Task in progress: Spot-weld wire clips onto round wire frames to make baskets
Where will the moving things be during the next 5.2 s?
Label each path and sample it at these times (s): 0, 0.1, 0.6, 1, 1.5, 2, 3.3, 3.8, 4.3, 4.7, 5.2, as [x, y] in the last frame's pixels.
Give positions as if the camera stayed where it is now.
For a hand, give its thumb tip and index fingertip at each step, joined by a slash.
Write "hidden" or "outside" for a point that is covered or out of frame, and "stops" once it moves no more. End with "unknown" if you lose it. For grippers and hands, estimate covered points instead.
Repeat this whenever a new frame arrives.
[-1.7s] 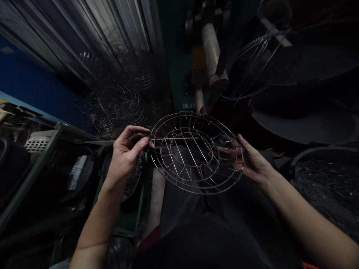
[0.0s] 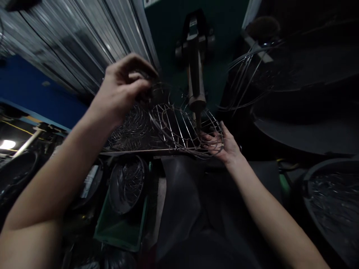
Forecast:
round wire basket with grid base: hidden [180, 126] [181, 136] [186, 125] [186, 129] [179, 131] [178, 131] [177, 131] [175, 132] [189, 156] [200, 181]

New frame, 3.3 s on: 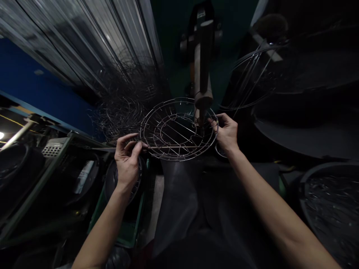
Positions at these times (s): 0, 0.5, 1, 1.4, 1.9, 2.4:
round wire basket with grid base: [178, 129] [178, 129] [177, 130] [191, 155] [199, 180] [191, 172]
left hand: [142, 142]/[135, 135] [141, 142]/[131, 134] [157, 138]/[143, 128] [191, 149]/[177, 113] [198, 170]/[196, 158] [182, 172]/[186, 169]
right hand: [208, 119]/[210, 121] [205, 120]/[208, 121] [184, 155]/[183, 131] [185, 138]/[190, 142] [191, 173]/[191, 167] [192, 163]/[189, 161]

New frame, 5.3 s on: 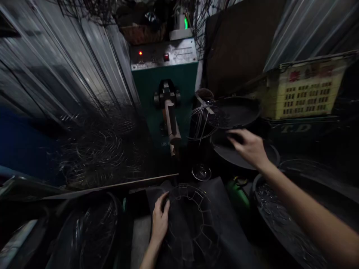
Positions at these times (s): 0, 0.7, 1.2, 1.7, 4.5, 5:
round wire frame with looped spokes: [191, 223] [209, 216] [221, 222] [224, 232] [228, 217] [228, 217]
large plain wire ring: hidden hidden [223, 224] [225, 233] [226, 220] [226, 220]
left hand: [169, 199]/[169, 191] [162, 188]/[172, 183] [177, 216]/[178, 202] [176, 235]/[175, 215] unknown

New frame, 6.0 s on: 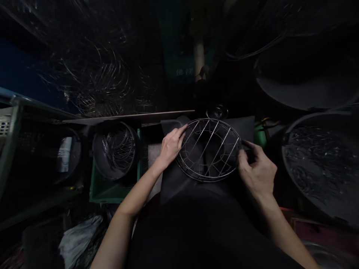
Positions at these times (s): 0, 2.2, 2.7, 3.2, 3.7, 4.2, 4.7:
round wire frame with looped spokes: [210, 152] [210, 138] [211, 137] [212, 115] [207, 110] [207, 105] [208, 99]
round wire grid with parallel bars: [210, 148] [208, 142] [210, 141] [210, 117] [207, 109] [207, 102] [208, 97]
small wire clip: hidden hidden hidden [223, 116] [209, 106] [207, 104] [207, 98]
left hand: [184, 133]/[187, 126] [192, 139]/[200, 117] [189, 137]/[203, 120] [190, 122]/[203, 103] [189, 122]/[200, 104] [187, 117]/[198, 101] [188, 112]/[199, 96]

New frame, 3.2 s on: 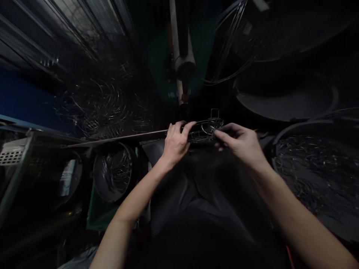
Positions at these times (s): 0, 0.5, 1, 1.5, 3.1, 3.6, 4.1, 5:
round wire frame with looped spokes: [202, 132] [197, 128] [196, 123] [196, 118] [206, 149] [187, 147] [201, 136] [200, 127]
round wire grid with parallel bars: [202, 133] [197, 127] [197, 121] [197, 116] [205, 157] [187, 153] [201, 138] [200, 126]
small wire clip: [214, 132] [199, 124] [196, 122] [196, 117] hidden hidden hidden hidden
left hand: [184, 139]/[193, 121] [184, 139]/[190, 122] [180, 134]/[189, 120] [182, 130]/[188, 115] [194, 155]/[196, 129] [175, 155]/[167, 132] [183, 142]/[192, 126] [186, 138]/[192, 124]
right hand: [221, 135]/[221, 134] [198, 127]/[202, 129] [196, 124]/[198, 125] [196, 120]/[198, 121] unknown

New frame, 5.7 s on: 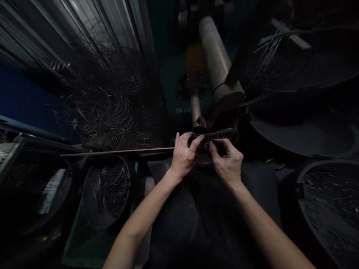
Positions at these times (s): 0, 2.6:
round wire frame with looped spokes: [210, 140] [211, 156]
round wire grid with parallel bars: [210, 138] [211, 161]
left hand: [193, 148]/[202, 135] [192, 164]/[198, 140]
right hand: [210, 143]/[210, 144] [236, 160]/[232, 155]

